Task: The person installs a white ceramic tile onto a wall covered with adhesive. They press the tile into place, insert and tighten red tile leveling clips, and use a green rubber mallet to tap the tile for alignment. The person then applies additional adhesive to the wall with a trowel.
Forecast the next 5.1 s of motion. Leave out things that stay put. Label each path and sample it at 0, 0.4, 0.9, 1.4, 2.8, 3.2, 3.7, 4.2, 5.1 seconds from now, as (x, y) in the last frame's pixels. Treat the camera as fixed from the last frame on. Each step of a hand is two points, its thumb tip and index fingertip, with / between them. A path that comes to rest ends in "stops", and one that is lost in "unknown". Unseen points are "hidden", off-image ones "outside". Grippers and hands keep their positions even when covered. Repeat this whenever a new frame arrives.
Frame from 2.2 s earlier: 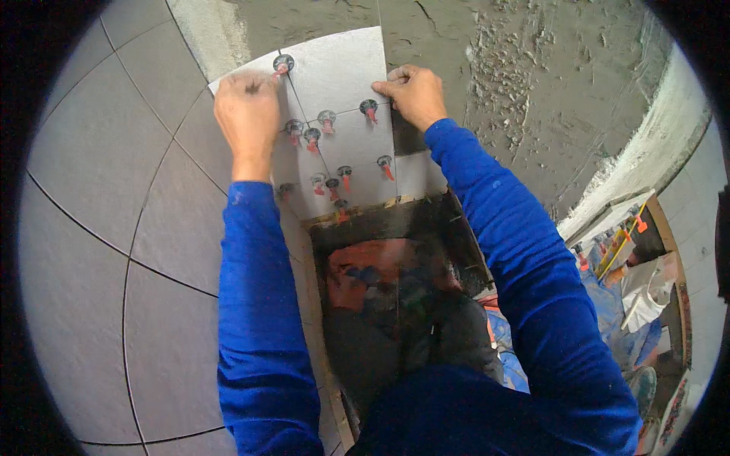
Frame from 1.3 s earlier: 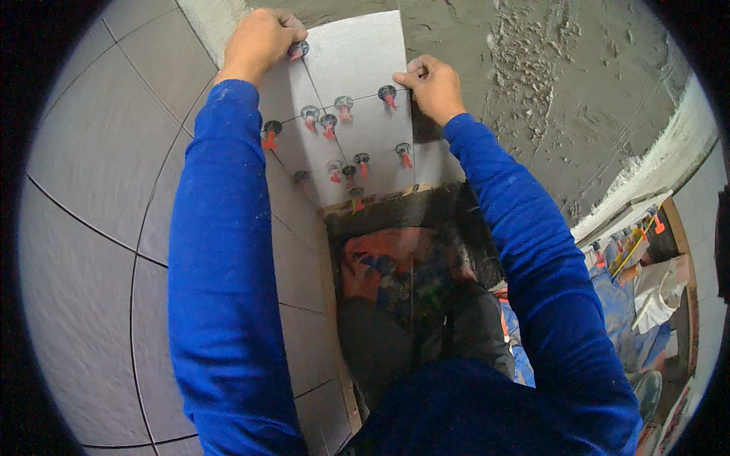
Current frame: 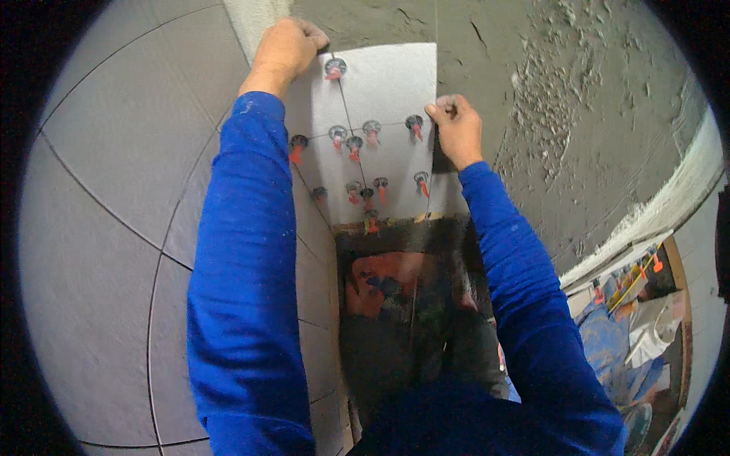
red leveling clip with black cap: (414, 125) (414, 125) (412, 123) (398, 122) stops
left hand: (324, 39)/(318, 39) (323, 42)/(320, 44) (415, 120)/(392, 128) (393, 120)/(376, 131) (402, 118)/(399, 133) (395, 115)/(393, 128) (365, 120)/(333, 125) (355, 134)/(339, 133) (383, 113)/(360, 119)
right hand: (431, 107)/(440, 106) (434, 110)/(447, 111) (414, 130)/(407, 142) (393, 134)/(385, 135) (400, 130)/(396, 135) (404, 129)/(398, 135) (369, 137)/(355, 149) (357, 137)/(351, 147) (379, 141)/(366, 154)

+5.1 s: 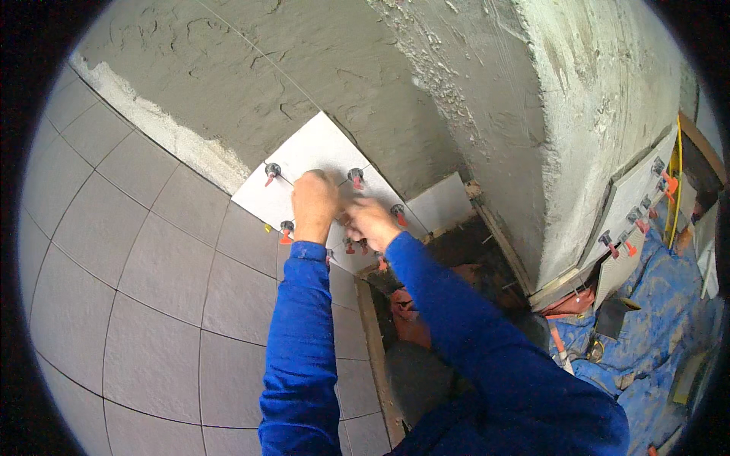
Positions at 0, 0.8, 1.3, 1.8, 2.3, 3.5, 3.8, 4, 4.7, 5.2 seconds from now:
left hand: (335, 176)/(324, 187) (352, 171)/(352, 190) (350, 170)/(355, 186) (360, 179)/(372, 194) (366, 183)/(364, 187) (360, 202)/(364, 208) (362, 205)/(364, 210) (359, 205)/(362, 209) (305, 209)/(310, 211) (274, 156)/(270, 156)
right hand: (342, 199)/(339, 213) (357, 184)/(353, 191) (359, 180)/(350, 185) (356, 167)/(356, 185) (358, 174)/(369, 176) (336, 116)/(349, 100) (336, 114)/(347, 99) (336, 116)/(347, 100) (332, 117)/(345, 103) (326, 120)/(341, 102)

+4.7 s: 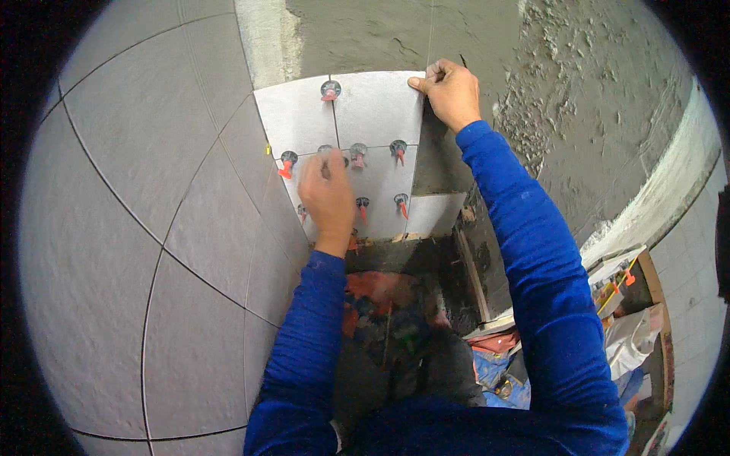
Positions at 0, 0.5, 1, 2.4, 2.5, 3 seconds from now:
left hand: (335, 151)/(334, 156) (326, 79)/(318, 76) stops
right hand: (411, 83)/(430, 81) (403, 82)/(424, 76) (408, 78)/(424, 74) (394, 151)/(392, 160) (395, 151)/(393, 162) (399, 149)/(415, 132)

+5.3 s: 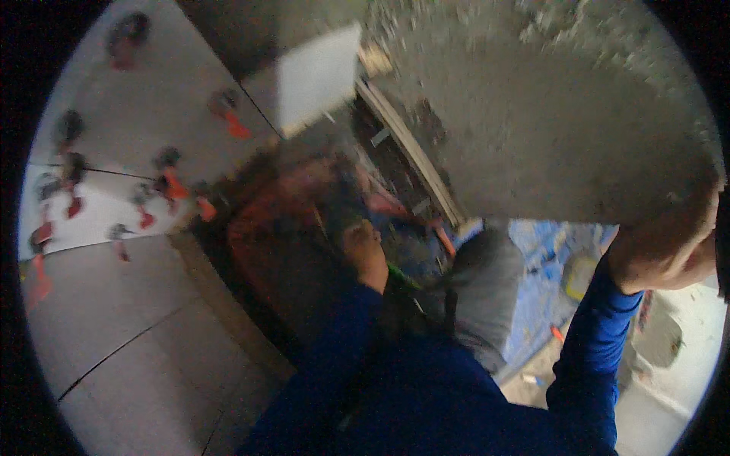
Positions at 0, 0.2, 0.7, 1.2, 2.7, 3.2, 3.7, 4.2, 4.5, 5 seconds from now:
small yellow tile wedge: hidden (333, 178) (377, 247) (136, 52) hidden (157, 12) stops
left hand: (365, 222)/(365, 221) (331, 184)/(326, 182) (271, 208)/(275, 187) unknown

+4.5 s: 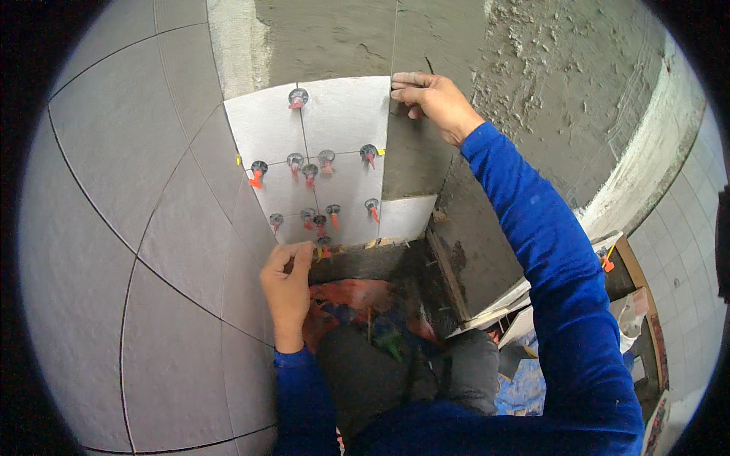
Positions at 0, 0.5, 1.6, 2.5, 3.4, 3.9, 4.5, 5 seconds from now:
left hand: (308, 247)/(309, 249) (312, 251)/(311, 251) (345, 154)/(357, 161) (338, 147)/(347, 159) (342, 149)/(356, 161) stops
right hand: (395, 94)/(392, 82) (399, 93)/(392, 80) (387, 96)/(388, 81) (390, 114)/(388, 91) (390, 116)/(388, 90) (399, 104)/(396, 80) (399, 105)/(393, 80) (394, 112)/(392, 81)

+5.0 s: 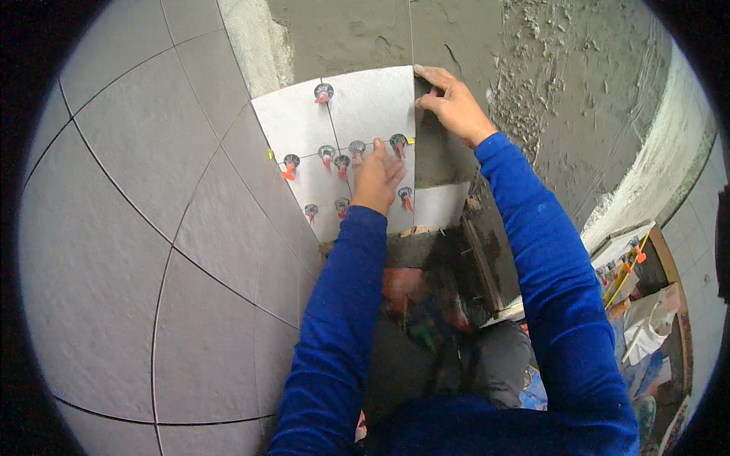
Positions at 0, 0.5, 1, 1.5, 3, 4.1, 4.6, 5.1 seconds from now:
red leveling clip with light grey cap: (357, 150) (357, 150) (357, 150) (357, 150) (358, 148) (357, 148) (359, 148) (388, 176)
left hand: (376, 139)/(389, 150) (375, 138)/(387, 150) (372, 136)/(381, 149) (382, 143)/(398, 156) (359, 151)/(366, 158) (357, 156)/(365, 156) (356, 154)/(364, 155) (384, 205)/(384, 201)
right hand: (420, 101)/(415, 70) (418, 99)/(413, 69) (415, 93)/(416, 68) (418, 153)/(420, 167) (367, 141)/(359, 156) (360, 145)/(376, 155) (358, 157)/(367, 160) (394, 188)/(398, 193)

